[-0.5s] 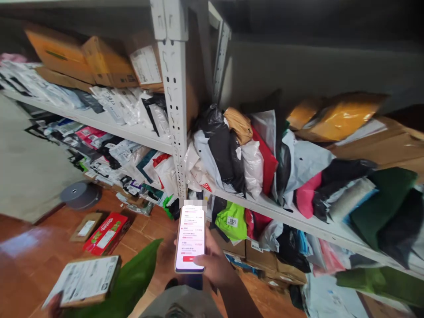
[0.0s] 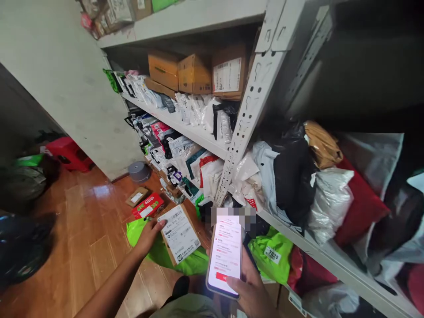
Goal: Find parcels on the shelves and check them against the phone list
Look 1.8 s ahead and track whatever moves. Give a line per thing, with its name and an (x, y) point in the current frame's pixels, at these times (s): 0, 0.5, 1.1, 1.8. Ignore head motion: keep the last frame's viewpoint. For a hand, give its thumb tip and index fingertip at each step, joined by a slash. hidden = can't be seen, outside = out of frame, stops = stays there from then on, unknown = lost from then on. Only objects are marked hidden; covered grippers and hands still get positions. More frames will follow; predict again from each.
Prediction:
smartphone with lit screen: (225, 254) (228, 262) (221, 266) (226, 265)
flat brown parcel with white shipping label: (180, 233) (192, 236) (190, 240) (191, 242)
bright green mailer bag: (162, 249) (171, 253) (169, 253) (168, 260)
left hand: (165, 219)/(166, 225) (180, 218)/(179, 227) (181, 221)/(181, 226) (180, 222)/(182, 229)
right hand: (228, 276)/(227, 237) (231, 290)/(229, 243) (225, 303)/(221, 243) (230, 298)/(227, 242)

